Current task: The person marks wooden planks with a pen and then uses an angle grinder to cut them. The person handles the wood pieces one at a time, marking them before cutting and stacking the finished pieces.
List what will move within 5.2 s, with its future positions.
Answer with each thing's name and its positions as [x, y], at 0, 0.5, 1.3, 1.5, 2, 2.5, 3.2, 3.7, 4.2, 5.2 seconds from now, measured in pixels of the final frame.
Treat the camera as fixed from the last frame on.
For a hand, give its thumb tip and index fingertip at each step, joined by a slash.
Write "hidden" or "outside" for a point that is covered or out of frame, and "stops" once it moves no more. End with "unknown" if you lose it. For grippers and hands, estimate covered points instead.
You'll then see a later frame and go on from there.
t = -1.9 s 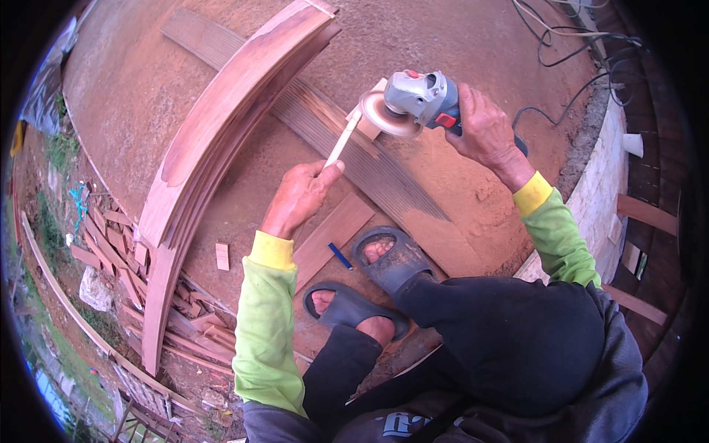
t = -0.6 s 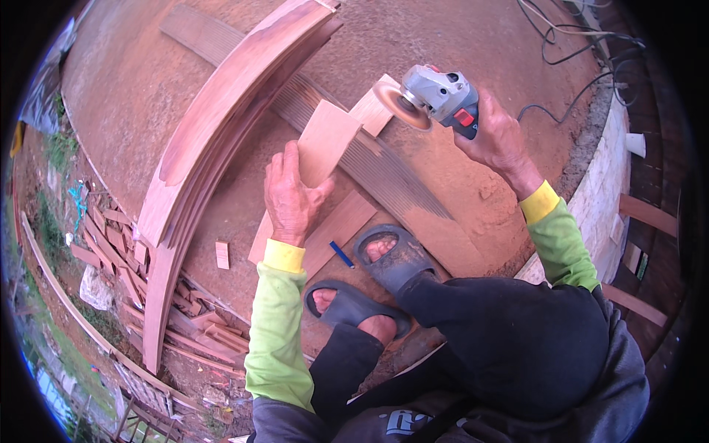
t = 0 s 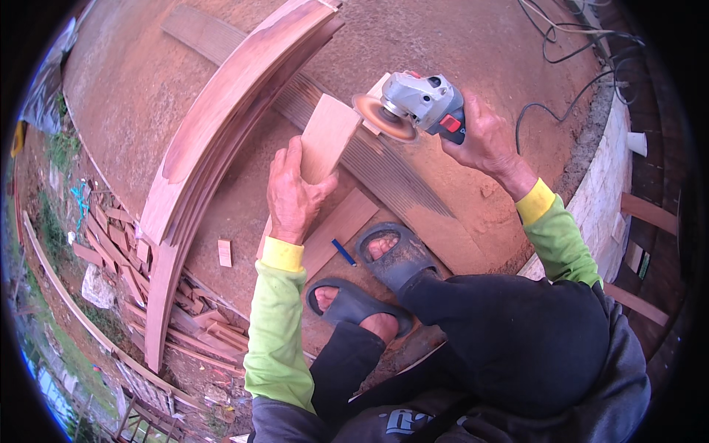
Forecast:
angle grinder: [436, 107] [436, 108] [453, 104] [478, 102] [503, 99] [510, 99] [497, 91] [486, 94] [470, 96] [448, 57]
pale curved wooden plank: [307, 173] [306, 174] [311, 178] [310, 180] [318, 195] [302, 200] [302, 200] [303, 198] [279, 249] [392, 399]
short pale wooden offcut: [376, 102] [376, 102] [376, 102] [376, 102] [376, 102] [354, 89] [210, 303] [207, 319] stops
left hand: [331, 177]/[299, 138] [327, 179]/[299, 139] [332, 177]/[308, 137] [338, 176]/[314, 135] [377, 154]/[346, 127] [373, 111]/[338, 87] [225, 318]/[196, 305] [306, 235]/[273, 210] [284, 288]/[251, 258] [407, 401]/[383, 409]
right hand: [450, 134]/[459, 89] [449, 133]/[458, 91] [458, 129]/[473, 95] [473, 120]/[493, 97] [487, 105]/[507, 97] [498, 90]/[508, 83] [485, 79]/[492, 75] [472, 89]/[480, 79] [456, 92]/[466, 81] [446, 69]/[464, 66]

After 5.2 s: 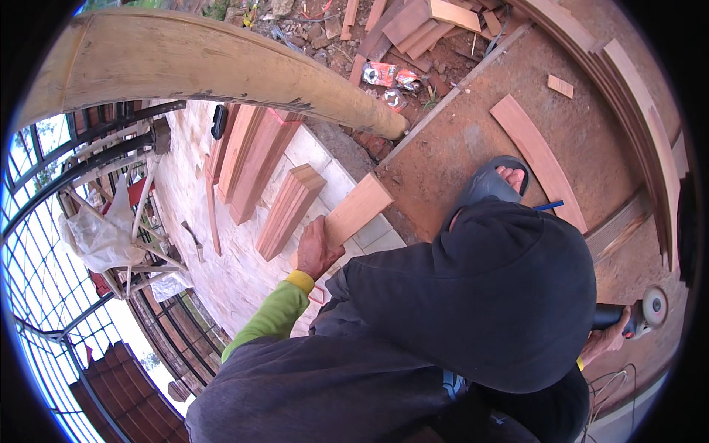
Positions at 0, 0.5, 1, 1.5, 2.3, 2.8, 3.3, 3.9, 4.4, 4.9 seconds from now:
angle grinder: [626, 316] [628, 316] [612, 318] [605, 318] [601, 322] [600, 321] [599, 326] [590, 336] [595, 320] [596, 312]
pale curved wooden plank: [336, 227] [316, 240] hidden hidden hidden hidden hidden hidden hidden hidden
curved plank with dark patch: [654, 138] [654, 138] [654, 138] [654, 138] [651, 147] [613, 106] [630, 97] [599, 188] [595, 189] [593, 189]
left hand: [340, 248]/[325, 220] [320, 259]/[305, 240] [348, 217]/[336, 191] [593, 125]/[616, 114] [636, 128]/[660, 127] [628, 83]/[650, 90] [610, 116]/[628, 79] [583, 178]/[614, 176] [580, 179]/[607, 177] [579, 181]/[606, 179]
right hand: [624, 314]/[617, 322] [626, 306]/[620, 316] [621, 308]/[621, 313] [610, 312]/[609, 317] [604, 315]/[602, 319] [603, 316]/[599, 320] [602, 320]/[599, 324] [596, 329]/[590, 334] [599, 313]/[596, 317] [599, 304]/[597, 309]

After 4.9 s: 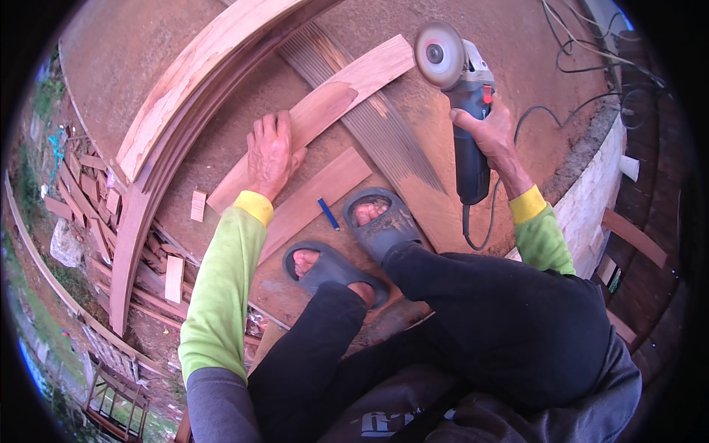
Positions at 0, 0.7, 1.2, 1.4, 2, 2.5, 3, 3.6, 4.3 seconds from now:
angle grinder: [468, 109] [454, 108] [444, 114] stops
right hand: [455, 111]/[464, 103] [444, 125]/[458, 106] [440, 137]/[454, 112] stops

